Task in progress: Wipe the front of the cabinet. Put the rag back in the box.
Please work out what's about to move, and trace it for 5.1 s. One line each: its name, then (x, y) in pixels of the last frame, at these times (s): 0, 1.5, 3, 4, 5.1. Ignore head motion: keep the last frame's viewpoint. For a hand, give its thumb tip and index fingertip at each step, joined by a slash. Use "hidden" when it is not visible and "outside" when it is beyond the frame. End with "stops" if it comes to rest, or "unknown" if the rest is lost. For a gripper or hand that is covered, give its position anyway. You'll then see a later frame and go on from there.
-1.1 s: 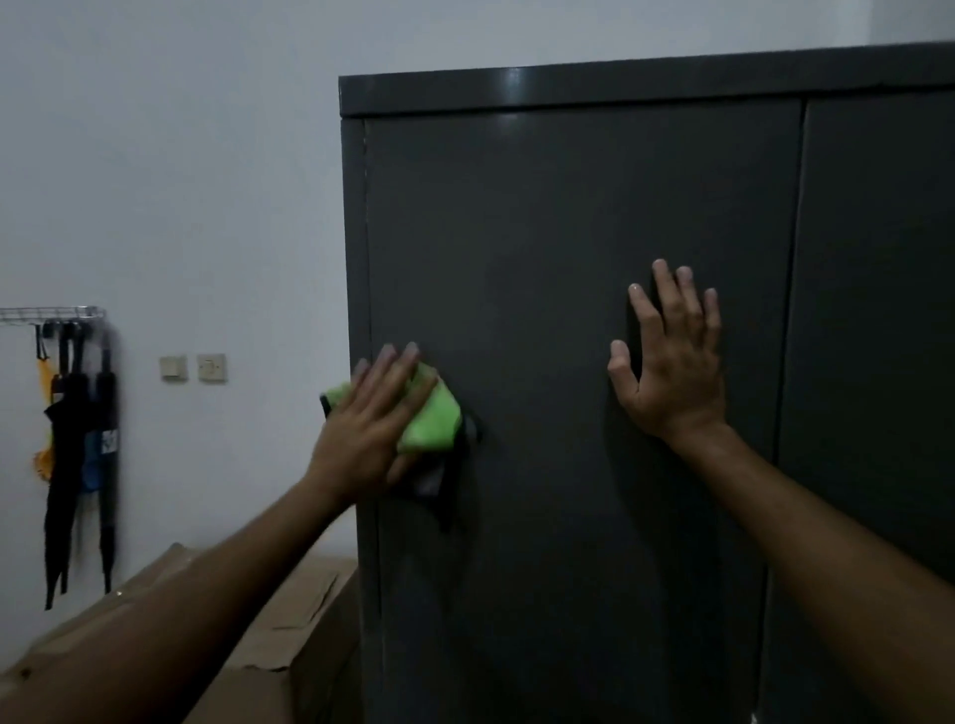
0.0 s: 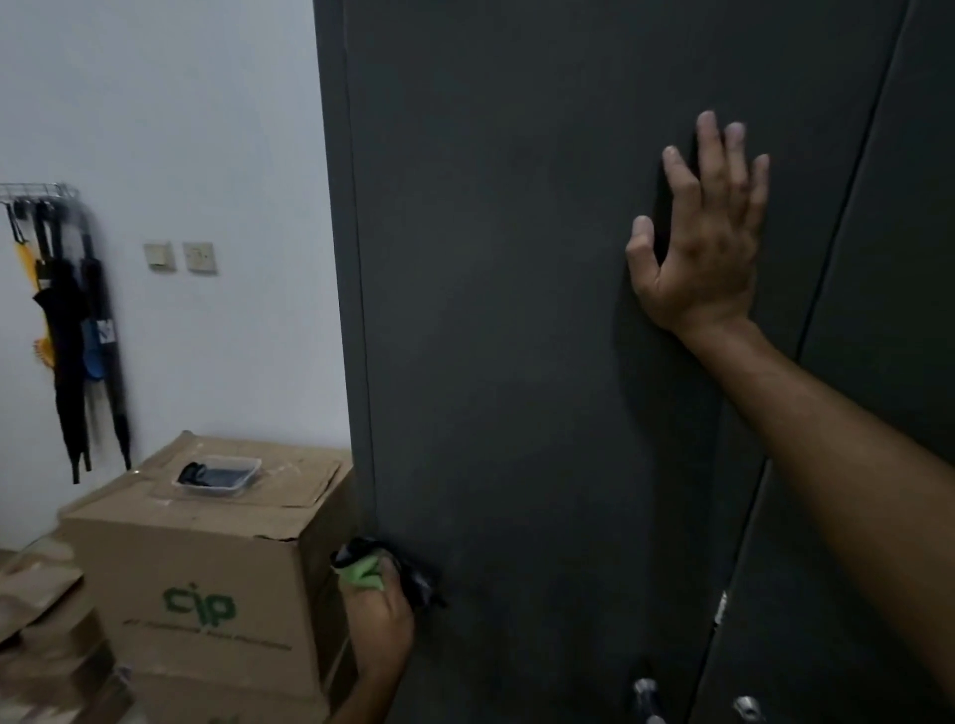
green and black rag: (378, 572) (455, 613) (605, 673) (179, 550) (173, 441)
left hand: (391, 561)/(392, 576) (477, 621)/(447, 638) (606, 637)/(584, 643) (158, 503)/(176, 494) (154, 417)/(157, 420)
right hand: (646, 215)/(680, 150) (604, 419)/(582, 380) (661, 536)/(647, 504) (206, 471)/(187, 491) (188, 434)/(204, 423)

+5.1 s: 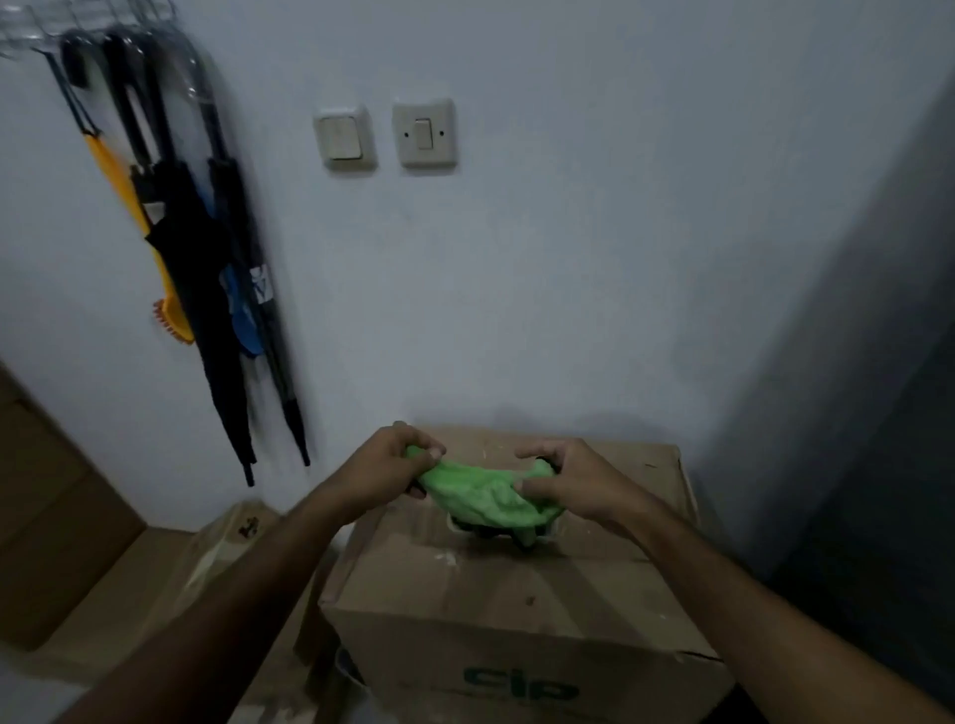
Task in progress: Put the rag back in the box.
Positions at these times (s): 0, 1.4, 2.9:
green and black rag: (485, 496) (499, 455) (505, 499)
left hand: (435, 452)/(439, 456) (475, 452)/(475, 434) (477, 506)/(486, 497)
right hand: (517, 488)/(515, 456) (532, 445)/(524, 430) (525, 521)/(516, 486)

